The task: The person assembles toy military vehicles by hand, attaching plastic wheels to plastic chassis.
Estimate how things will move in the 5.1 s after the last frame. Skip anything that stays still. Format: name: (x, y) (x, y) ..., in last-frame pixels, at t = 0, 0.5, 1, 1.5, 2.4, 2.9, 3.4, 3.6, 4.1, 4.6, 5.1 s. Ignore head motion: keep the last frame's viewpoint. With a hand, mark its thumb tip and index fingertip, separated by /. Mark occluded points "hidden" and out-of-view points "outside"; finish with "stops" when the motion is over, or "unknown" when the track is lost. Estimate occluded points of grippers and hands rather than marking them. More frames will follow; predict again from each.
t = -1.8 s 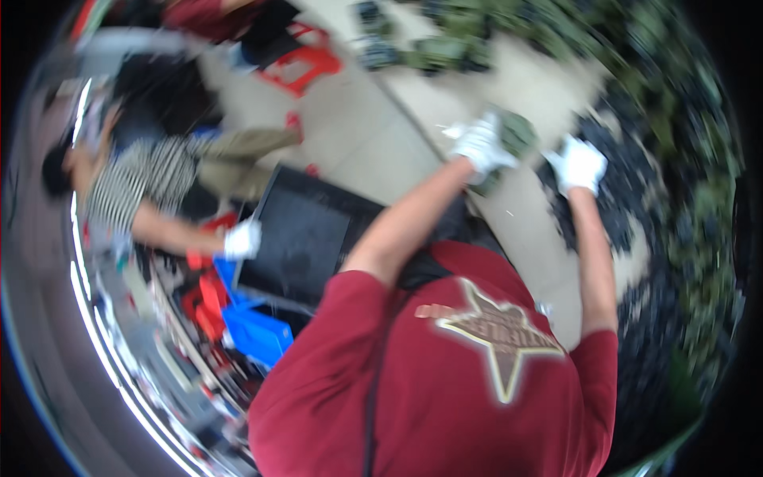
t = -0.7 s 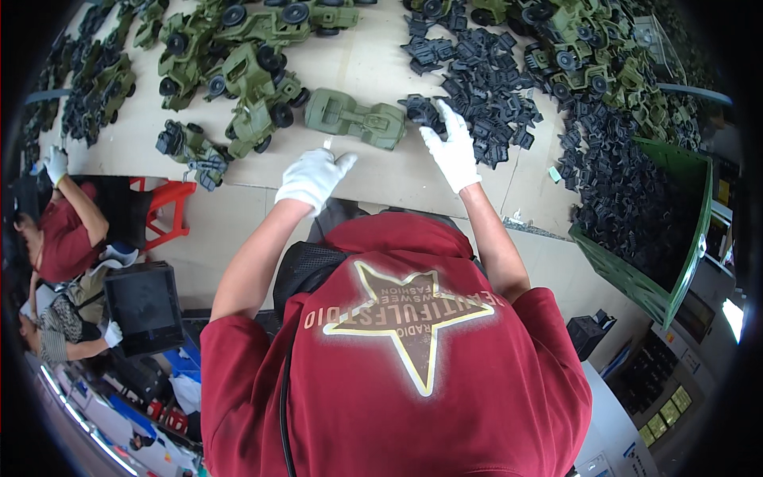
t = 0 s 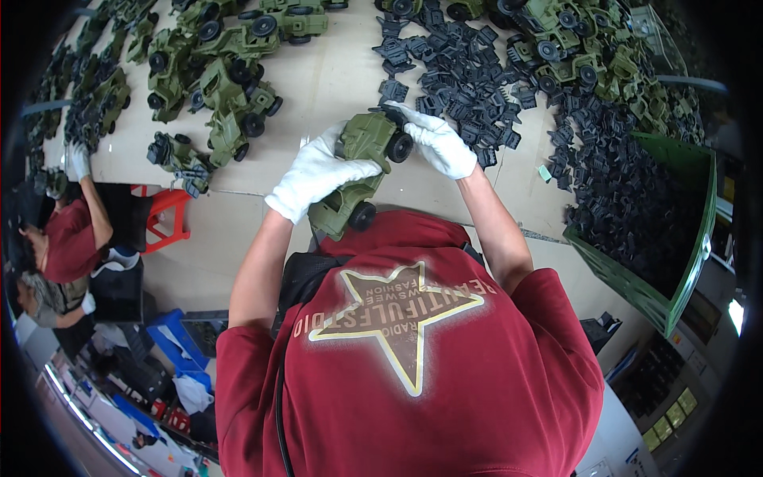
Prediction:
green toy vehicle: (358, 173) (361, 182) (374, 175) (370, 175) (357, 184) hidden hidden hidden hidden hidden hidden
green toy vehicle with gray gun: (180, 161) (180, 161) (180, 161) (180, 161) (180, 161) (180, 161) (179, 161) (217, 130) (274, 133) (278, 133) (291, 143)
green toy vehicle: (223, 83) (223, 83) (223, 83) (223, 83) (223, 83) (223, 83) (223, 83) (251, 84) (300, 68) stops
green toy vehicle: (238, 129) (238, 129) (238, 129) (238, 129) (238, 129) (238, 129) (238, 129) (273, 111) (345, 84) stops
black plastic part: (391, 113) (386, 122) (386, 107) (384, 106) (357, 124) hidden hidden hidden hidden hidden hidden
left hand: (375, 167)/(362, 135) (379, 178)/(362, 149) (386, 167)/(368, 136) (378, 167)/(368, 135) (338, 122)/(349, 123) (229, 38)/(208, 35) (179, 154)/(180, 162) (232, 130)/(231, 133) (257, 123)/(218, 136) (268, 108)/(244, 110) (277, 123)/(263, 127)
right hand: (407, 126)/(393, 105) (406, 133)/(386, 115) (405, 106)/(380, 102) (404, 106)/(380, 100) (353, 141)/(363, 116) (399, 101)/(410, 87) (392, 65)/(402, 44) (396, 61)/(404, 42) (391, 126)/(393, 133) (384, 160)/(376, 132) (384, 155)/(381, 131)

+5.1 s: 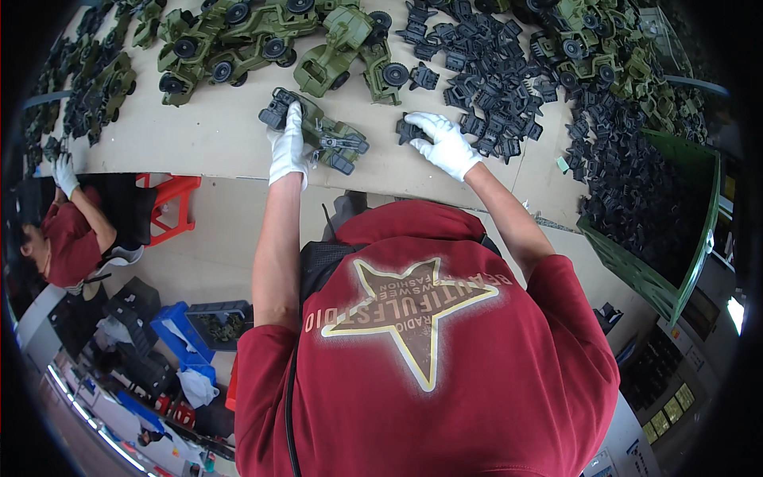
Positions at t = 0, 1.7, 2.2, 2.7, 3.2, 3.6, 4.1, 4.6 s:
green toy vehicle with gray gun: (315, 129) (324, 117) (326, 194) (279, 251) (347, 213) (370, 208) (383, 222) (389, 221)
black plastic part: (410, 130) (414, 114) (414, 95) (280, 122) (361, 117) (383, 112) (390, 107) (399, 109)
left hand: (300, 107)/(282, 113) (340, 132)/(305, 90) (318, 152)/(326, 137) (278, 218)/(271, 196) (389, 206)/(323, 143) (402, 206)/(334, 141) (407, 198)/(338, 140) (413, 194)/(372, 156)
right hand: (411, 142)/(408, 117) (424, 123)/(412, 106) (423, 103)/(409, 82) (281, 120)/(264, 110) (387, 122)/(354, 106) (412, 128)/(381, 110) (419, 113)/(380, 107) (418, 122)/(383, 115)

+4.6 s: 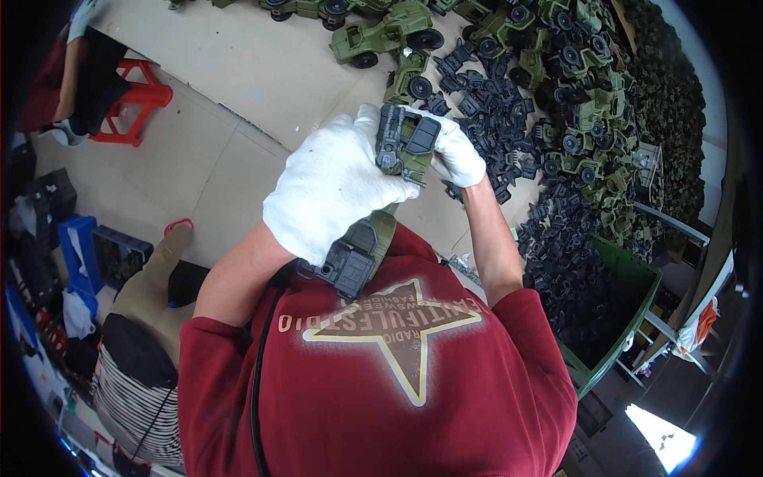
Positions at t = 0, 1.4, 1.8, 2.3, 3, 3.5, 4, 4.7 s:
green toy vehicle with gray gun: (381, 197) (377, 173) (358, 146) hidden hidden hidden hidden hidden
green toy vehicle: (383, 35) (383, 35) (383, 35) (383, 35) (334, 80) (380, 135) (388, 150) (406, 165)
black plastic part: (417, 113) (402, 100) hidden hidden hidden hidden hidden hidden
black plastic part: (440, 105) (440, 105) (440, 105) (440, 105) (433, 122) (443, 91) (440, 101) (427, 107)
left hand: (404, 187)/(380, 137) (374, 113)/(388, 89) (355, 73)/(363, 80) outside (342, 88)/(315, 62) (385, 133)/(381, 113) (406, 149)/(378, 123) (422, 150)/(420, 93)
right hand: (431, 132)/(397, 112) (390, 131)/(411, 95) (391, 107)/(404, 97) (452, 145)/(454, 142) (426, 135)/(446, 119) (464, 105)/(437, 81) (461, 116)/(438, 94) (430, 119)/(423, 100)

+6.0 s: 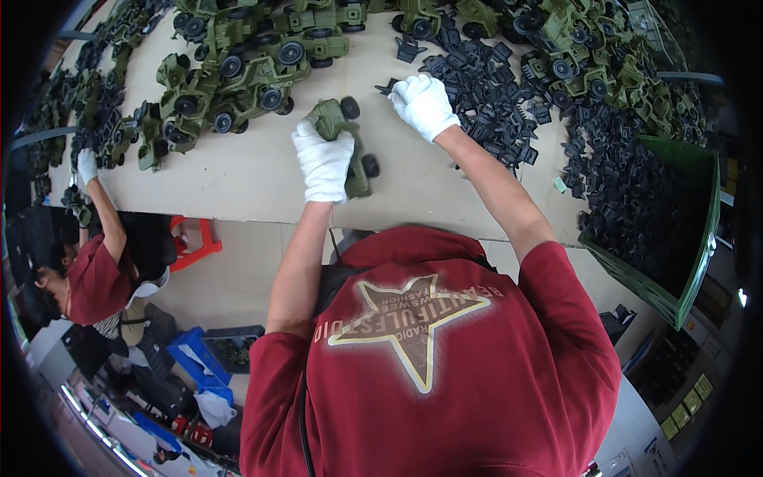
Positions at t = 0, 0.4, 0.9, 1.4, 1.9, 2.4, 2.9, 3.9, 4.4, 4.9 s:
green toy vehicle: (343, 145) (332, 171) (352, 192) (376, 207) (399, 201) (398, 218) (395, 213) hidden hidden hidden
green toy vehicle: hidden hidden hidden hidden hidden hidden hidden (264, 1) (331, 123) (343, 158)
black plastic part: (390, 88) (390, 138) (394, 105) (402, 128) (397, 129) (394, 150) (391, 153) hidden hidden hidden
black plastic part: hidden hidden hidden hidden hidden hidden (386, 136) (382, 151) (400, 118) (379, 131)
left hand: (343, 131)/(312, 117) (347, 161)/(301, 131) (372, 181)/(362, 159) (398, 188)/(393, 171) (417, 180)/(374, 138) (388, 159)/(385, 144) (380, 163)/(380, 149) (287, 12)/(258, 8) (336, 179)/(355, 149) (360, 151)/(329, 120)
right hand: (393, 98)/(400, 90) (410, 115)/(426, 116) (404, 114)/(397, 102) (422, 131)/(396, 121) (422, 109)/(388, 124) (401, 166)/(398, 146) (397, 166)/(396, 145) (382, 163)/(379, 135) (401, 125)/(409, 119) (378, 137)/(387, 115)

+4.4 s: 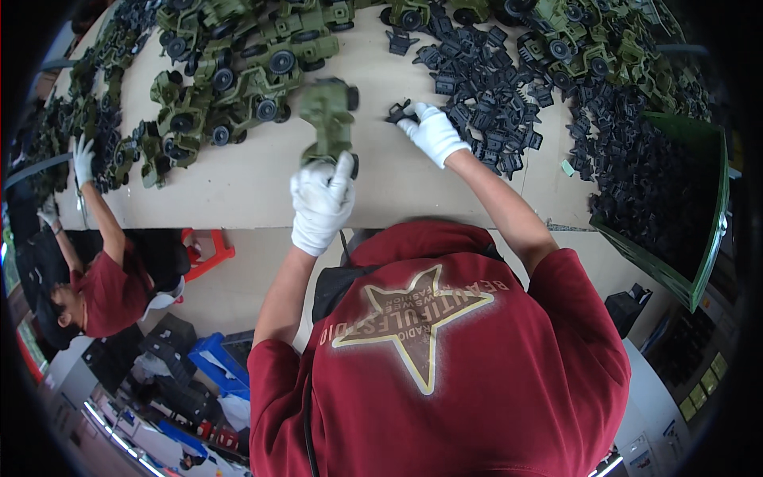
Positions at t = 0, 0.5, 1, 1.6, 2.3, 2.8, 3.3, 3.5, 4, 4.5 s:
green toy vehicle: (328, 125) (345, 158) (377, 118) (370, 80) stops
green toy vehicle: hidden hidden hidden (215, 149) (333, 177) (390, 186) (396, 199) (410, 189) (410, 204) (366, 175)
black plastic part: (399, 112) (379, 127) (419, 119) (398, 145) (391, 155) (425, 156) (418, 155) (416, 131) (398, 145) hidden
left hand: (338, 180)/(354, 150) (361, 149)/(328, 121) (258, 108)/(233, 99) (198, 166)/(181, 159) (347, 198)/(361, 152) (413, 213)/(369, 167) (425, 209)/(382, 179) (447, 187)/(383, 157) (395, 154)/(386, 133) (308, 137)/(351, 141)
right hand: (401, 119)/(409, 112) (378, 133)/(386, 110) (423, 112)/(427, 106) (399, 139)/(387, 126) (395, 170)/(384, 143) (439, 161)/(416, 143) (430, 164)/(415, 143) (431, 127)/(414, 124) (405, 157)/(403, 134) (368, 115)/(391, 69)

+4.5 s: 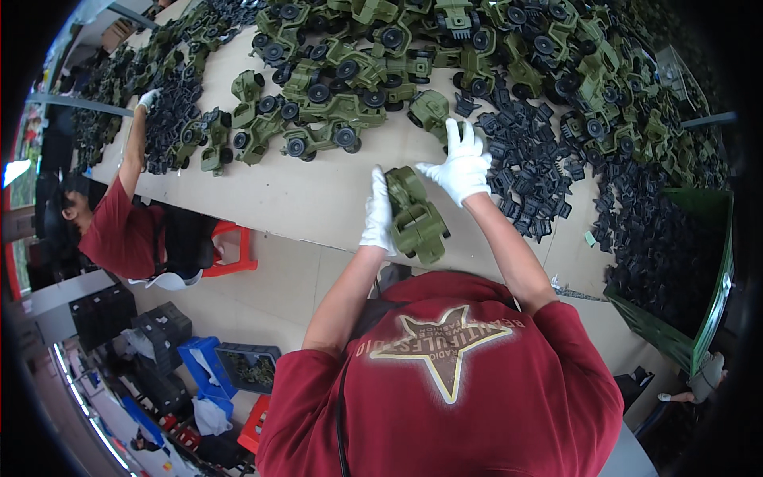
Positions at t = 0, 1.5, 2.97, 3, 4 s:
green toy vehicle: (438, 119) (408, 119) (464, 151) (464, 151) (447, 222)
green toy vehicle: (415, 215) (401, 205) (420, 212) stops
green toy vehicle: (323, 137) (323, 137) (381, 165) (374, 167) (375, 169)
left hand: (372, 168)/(407, 182) (385, 204)/(394, 171) (376, 168)/(364, 140) (398, 162)/(380, 138) (442, 209)/(440, 184)
right hand: (427, 162)/(454, 126) (445, 168)/(430, 149) (439, 182)/(453, 177) (438, 197)/(457, 191) (493, 226)/(499, 223)

